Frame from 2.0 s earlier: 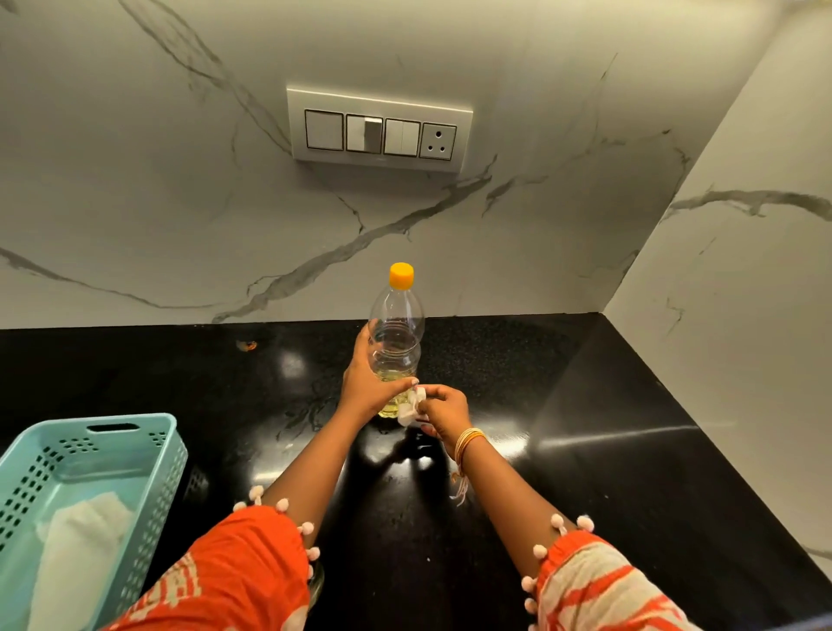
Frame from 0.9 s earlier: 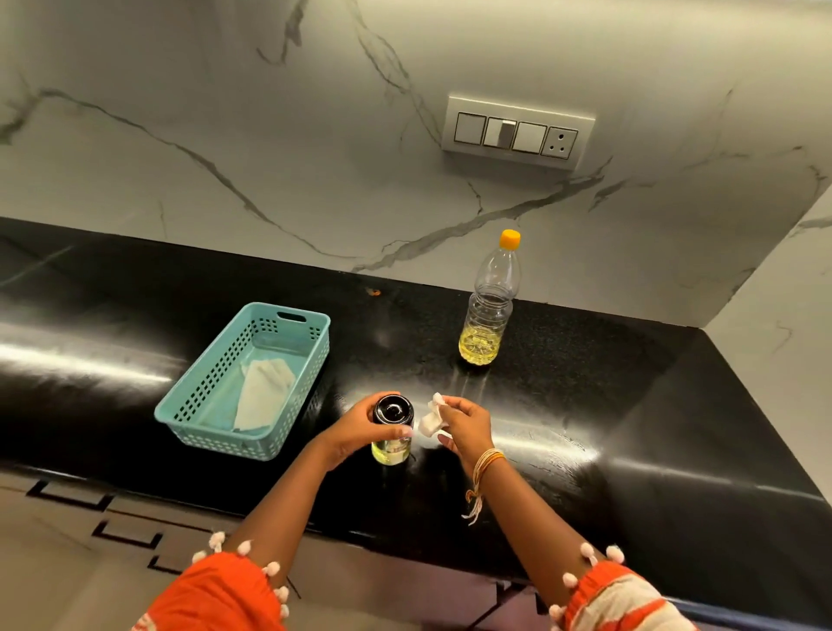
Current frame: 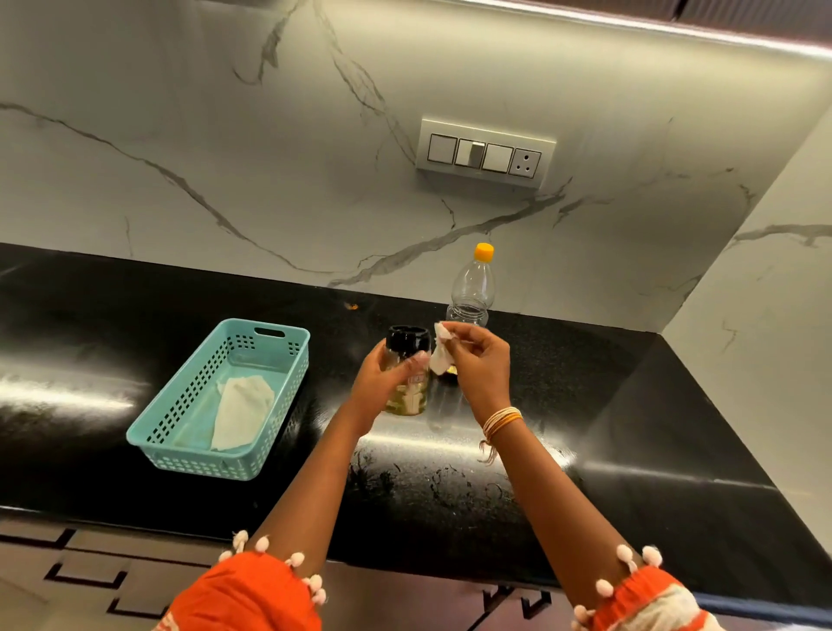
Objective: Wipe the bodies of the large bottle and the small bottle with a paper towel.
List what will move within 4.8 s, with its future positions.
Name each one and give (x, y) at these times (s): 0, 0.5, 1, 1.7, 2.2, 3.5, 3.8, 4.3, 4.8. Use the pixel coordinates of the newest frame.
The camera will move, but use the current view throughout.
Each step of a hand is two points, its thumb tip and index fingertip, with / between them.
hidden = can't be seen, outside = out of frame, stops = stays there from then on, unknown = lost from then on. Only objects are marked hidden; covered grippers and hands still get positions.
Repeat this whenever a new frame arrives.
small glass oil bottle with black lid: (406, 371) (407, 340) (404, 337) (409, 330) (414, 327) (412, 328) (423, 333) (422, 323) (419, 321)
crumpled white paper towel: (441, 351) (413, 357) (406, 348) (413, 361) (418, 347) (415, 358) (440, 293) (454, 301) (435, 337)
left hand: (428, 356)/(420, 347) (398, 310)/(414, 327) (393, 308)/(421, 332) (410, 302)/(434, 320) (405, 301)/(439, 324) (424, 313)/(434, 324) (428, 314)/(437, 329) (414, 300)/(447, 320) (423, 302)/(446, 323)
right hand: (443, 335)/(440, 325) (424, 367)/(410, 357) (411, 364)/(399, 355) (431, 365)/(424, 355) (430, 364)/(419, 346) (430, 370)/(419, 356) (454, 307)/(449, 285) (459, 316)/(452, 301) (450, 347)/(440, 335)

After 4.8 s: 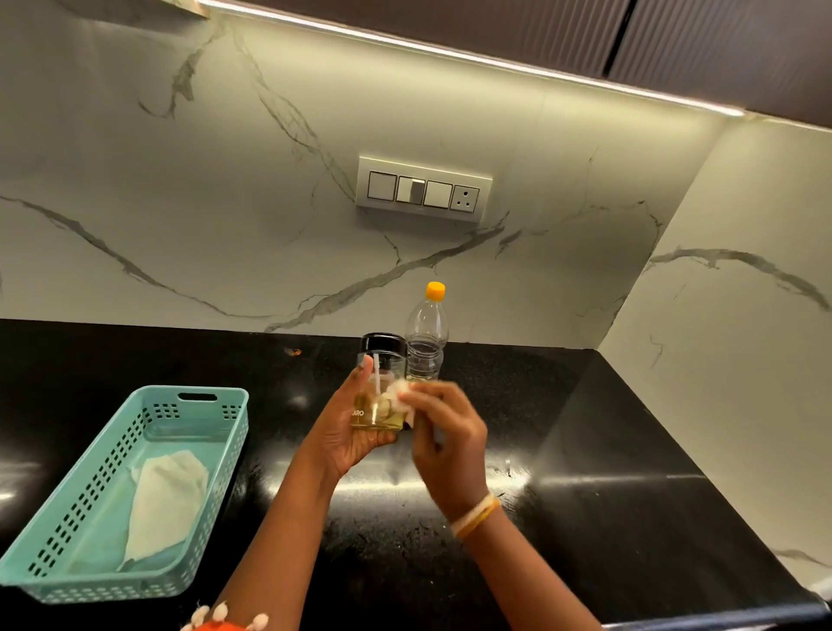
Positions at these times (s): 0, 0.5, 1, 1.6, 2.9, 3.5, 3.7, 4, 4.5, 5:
small glass oil bottle with black lid: (381, 383) (386, 387) (392, 402) (398, 406) (395, 388) (394, 396) (392, 395) (397, 398) (379, 401) (364, 395)
crumpled white paper towel: (399, 397) (398, 410) (417, 404) (426, 400) (409, 361) (410, 438) (390, 453) (429, 429) (403, 442) (400, 429)
left hand: (384, 361)/(409, 377) (378, 360)/(413, 378) (407, 388)/(417, 377) (410, 382)/(409, 378) (398, 375)/(412, 371) (415, 384)/(414, 368) (415, 385)/(406, 373) (422, 393)/(414, 374) (401, 397)/(378, 377) (389, 402)/(357, 377)
right hand: (417, 407)/(404, 394) (418, 426)/(404, 407) (424, 425)/(414, 392) (425, 412)/(417, 384) (425, 386)/(411, 364) (399, 436)/(391, 421) (397, 458)/(387, 445) (427, 437)/(419, 428) (405, 447)/(400, 433) (405, 434)/(400, 420)

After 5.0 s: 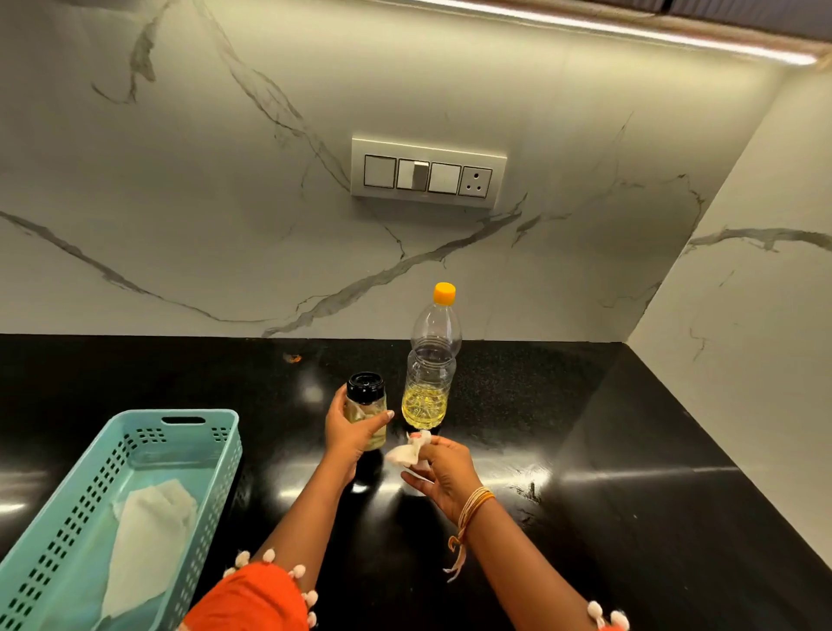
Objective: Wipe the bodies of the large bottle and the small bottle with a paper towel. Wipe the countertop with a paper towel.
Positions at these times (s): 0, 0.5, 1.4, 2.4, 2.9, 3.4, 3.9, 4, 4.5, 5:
small glass oil bottle with black lid: (367, 411) (369, 393) stops
crumpled white paper towel: (408, 450) (407, 451) (409, 472) outside outside outside (467, 617) (429, 587) (489, 551) (380, 555)
left hand: (396, 417)/(359, 389) (395, 401)/(362, 372) (401, 433)/(395, 442) outside outside outside outside/(278, 594) outside/(277, 591) outside/(279, 587) outside/(271, 584)
right hand: (413, 456)/(407, 439) (411, 453)/(406, 440) (419, 471)/(419, 467) outside/(478, 625) outside outside/(489, 602) outside/(472, 603) outside/(414, 595) (492, 603)/(474, 569) (388, 601)/(365, 568)

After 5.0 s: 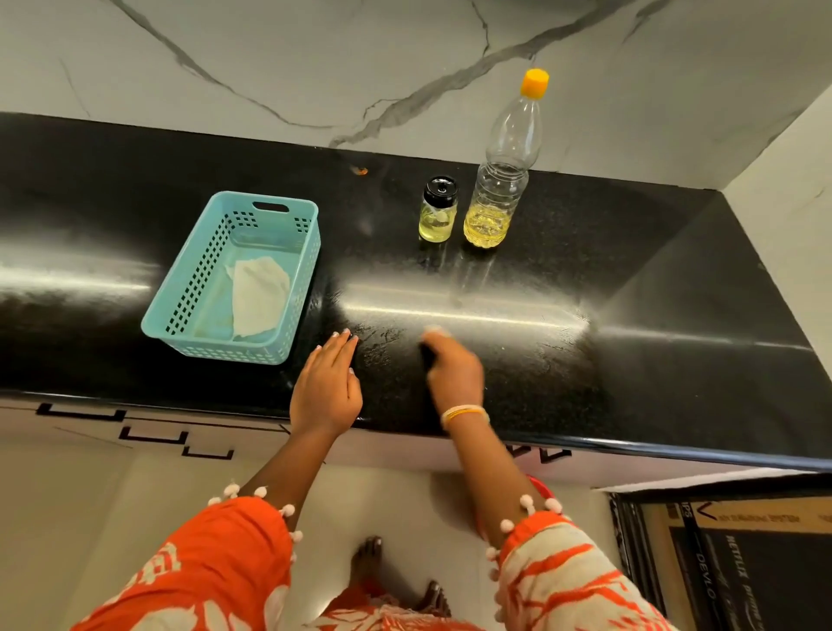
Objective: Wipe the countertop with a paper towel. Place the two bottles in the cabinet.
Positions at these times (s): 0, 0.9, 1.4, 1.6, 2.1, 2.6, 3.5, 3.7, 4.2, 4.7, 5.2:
crumpled white paper towel: (435, 334) (559, 332) (488, 357) (553, 381) (435, 443) (586, 517) (533, 517) (526, 510) hidden hidden hidden
left hand: (348, 371)/(350, 339) (350, 375)/(354, 343) (351, 375)/(353, 343) (353, 380)/(352, 347) (405, 438)/(409, 408) (585, 535)/(585, 509) (520, 520)/(521, 521) (510, 520)/(510, 506) (563, 529)/(576, 516) (608, 555)/(614, 516) (515, 379)/(541, 341)
right hand: (440, 364)/(423, 340) (550, 361)/(544, 338) (504, 389)/(490, 358) (550, 412)/(545, 376) (459, 470)/(448, 442) (583, 547)/(586, 515) (538, 529)/(538, 526) (523, 529)/(526, 527) (565, 544)/(572, 537) (609, 584)/(612, 544) (579, 398)/(579, 343)

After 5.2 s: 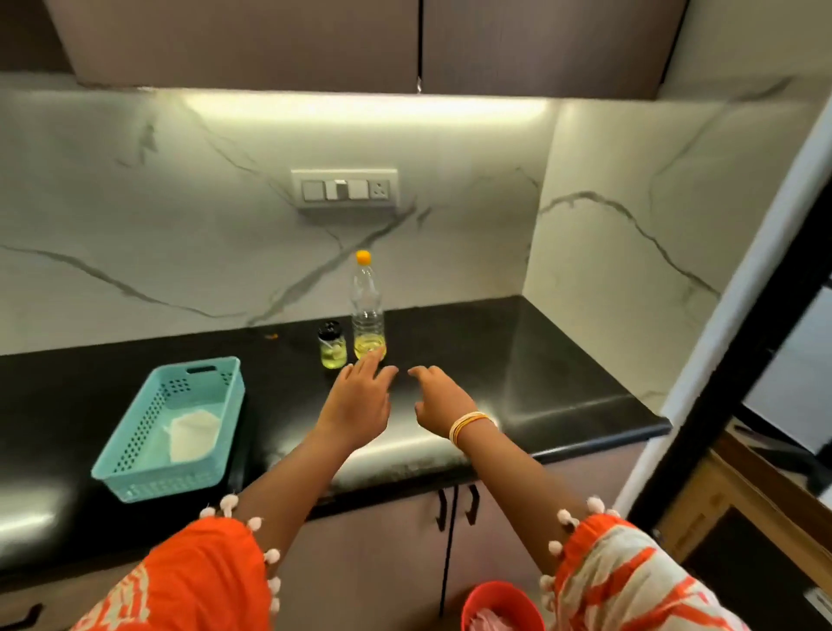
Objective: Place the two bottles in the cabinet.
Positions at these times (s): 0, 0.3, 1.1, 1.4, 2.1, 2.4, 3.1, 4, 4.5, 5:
brown ribbed cabinet door: (247, 42) (247, 42) (247, 42) outside outside outside outside hidden outside outside
left hand: (379, 403)/(389, 376) (327, 286)/(336, 248) (319, 110)/(326, 40) (309, 100)/(332, 31) (304, 129)/(329, 43) (283, 122)/(310, 28) outside unknown
right hand: (422, 403)/(414, 372) (362, 285)/(362, 254) (366, 43)/(367, 18) (365, 27)/(369, 9) outside outside outside unknown

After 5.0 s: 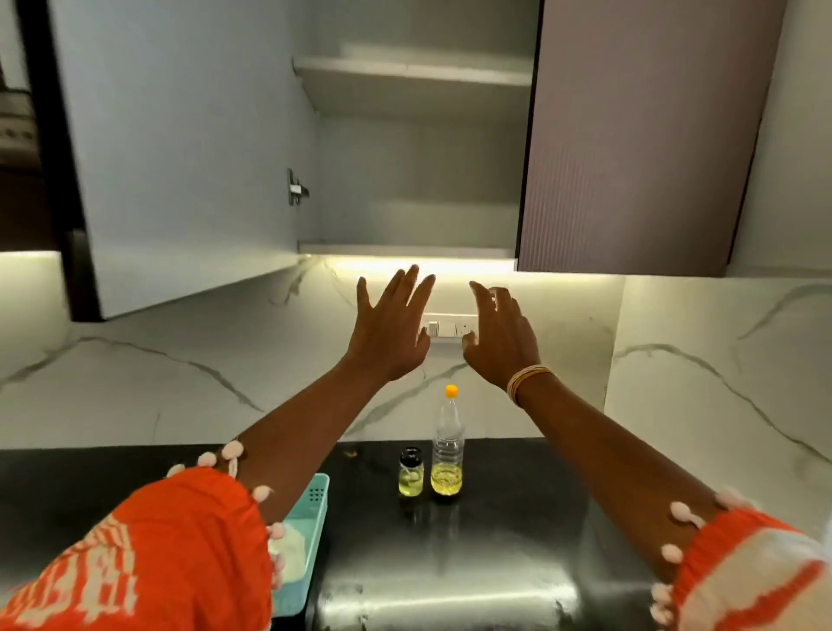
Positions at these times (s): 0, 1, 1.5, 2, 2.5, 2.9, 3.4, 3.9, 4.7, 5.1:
large clear oil bottle with yellow cap: (449, 442) (449, 442) (448, 453) (449, 451) (454, 423) (462, 333) (470, 217) (473, 168) (456, 189) (455, 189)
small glass oil bottle with black lid: (411, 472) (411, 472) (412, 473) (412, 478) (416, 449) (418, 355) (434, 250) (415, 208) (404, 222) (401, 225)
left hand: (425, 330)/(427, 275) (421, 471)/(405, 438) (424, 474)/(403, 456) (426, 481)/(411, 465) (428, 453)/(409, 430) (433, 357)/(418, 335) (450, 251)/(437, 233) (434, 204)/(411, 191) (419, 220)/(403, 209) (417, 224)/(401, 215)
right hand: (470, 331)/(479, 283) (442, 455)/(462, 452) (430, 447)/(454, 432) (434, 447)/(452, 429) (436, 431)/(457, 406) (445, 350)/(468, 323) (460, 232)/(479, 207) (461, 179)/(482, 159) (442, 194)/(471, 179) (444, 195)/(475, 192)

